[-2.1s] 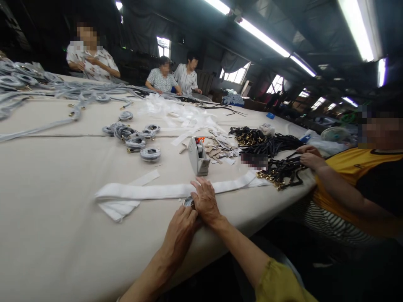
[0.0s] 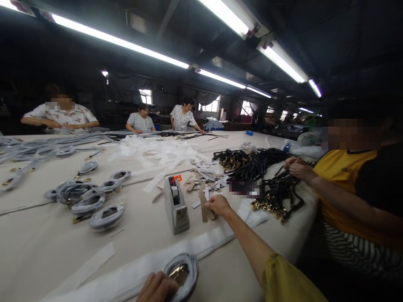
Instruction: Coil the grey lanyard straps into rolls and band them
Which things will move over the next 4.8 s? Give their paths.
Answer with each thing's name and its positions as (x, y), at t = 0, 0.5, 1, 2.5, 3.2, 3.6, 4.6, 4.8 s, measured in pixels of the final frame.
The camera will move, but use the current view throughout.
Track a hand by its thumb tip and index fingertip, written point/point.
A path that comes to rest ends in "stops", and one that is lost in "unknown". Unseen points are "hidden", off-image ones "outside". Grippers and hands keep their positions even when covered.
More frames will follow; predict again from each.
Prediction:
grey lanyard strap with gold clasps: hidden (163, 264) (178, 276) (176, 300) outside outside (168, 287) (167, 287)
small cardboard band strip: (204, 206) (207, 208) (171, 269) (183, 283) (170, 299) outside (157, 268) (156, 268)
right hand: (206, 204)/(209, 206) (207, 217)/(209, 220) (175, 282)/(176, 280) (184, 299)/(184, 286) (178, 289)/outside outside (186, 201)/(188, 204) (183, 198)/(185, 204)

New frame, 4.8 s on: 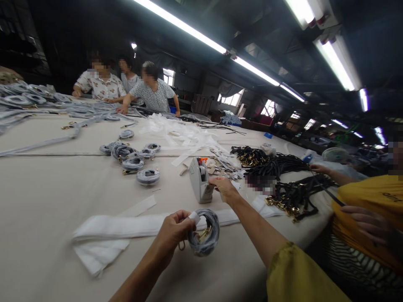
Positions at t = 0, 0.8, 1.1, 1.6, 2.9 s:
small cardboard band strip: (195, 218) (192, 215) (194, 218) (197, 220) (205, 231)
piece of clear tape: (208, 181) (199, 220) (197, 219) (199, 221) hidden
left hand: (198, 221)/(192, 223) (196, 217)/(191, 219) (200, 219)/(193, 221) (202, 224)/(197, 226) (204, 241)/(207, 211)
right hand: (208, 177)/(209, 181) (208, 214)/(208, 218) (199, 220)/(200, 228) (200, 224)/(203, 234) (213, 244)/(206, 235)

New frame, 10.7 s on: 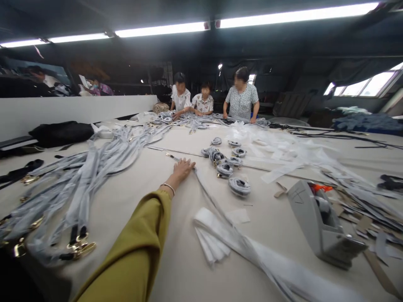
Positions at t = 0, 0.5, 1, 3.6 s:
grey lanyard strap with gold clasps: (217, 210) (236, 225) outside hidden

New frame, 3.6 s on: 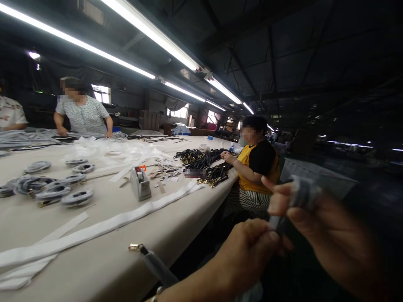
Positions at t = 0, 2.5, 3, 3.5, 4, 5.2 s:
grey lanyard strap with gold clasps: (296, 200) (175, 218) (165, 209) (157, 234) (165, 255) (174, 238)
right hand: (278, 210)/(266, 198) (180, 200)/(166, 218) (157, 227)/(160, 225) (151, 255)/(154, 253) (154, 278)/(167, 273) (176, 217)/(175, 243)

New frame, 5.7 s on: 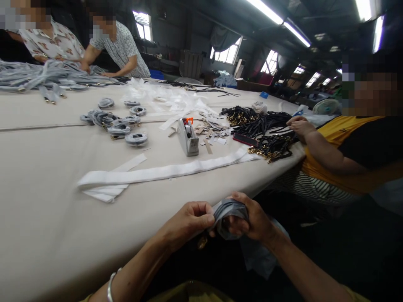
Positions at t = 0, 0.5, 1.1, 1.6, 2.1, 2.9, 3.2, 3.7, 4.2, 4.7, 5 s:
grey lanyard strap with gold clasps: (229, 218) (212, 203) (181, 184) (181, 185) (183, 188) (181, 180) (171, 173) (179, 175) (177, 178) (178, 186) (179, 183)
small cardboard band strip: hidden hidden hidden hidden hidden (210, 142) (212, 145) (172, 170) (174, 177) (181, 179) (182, 177)
left hand: (218, 219)/(212, 222) (204, 213)/(199, 205) (181, 195)/(184, 197) (181, 197)/(184, 196) (180, 195)/(184, 196) (177, 187)/(182, 189) (168, 170)/(175, 177) (172, 174)/(172, 165) (174, 178)/(173, 185) (179, 187)/(180, 191) (179, 190)/(179, 192)
right hand: (233, 191)/(230, 222) (215, 180)/(209, 194) (191, 191)/(192, 190) (188, 197)/(188, 198) (207, 148)/(209, 150) (209, 144)/(212, 148) (209, 146)/(211, 150) (183, 174)/(184, 183) (185, 189)/(182, 179) (181, 184)/(185, 183) (183, 185)/(182, 174)

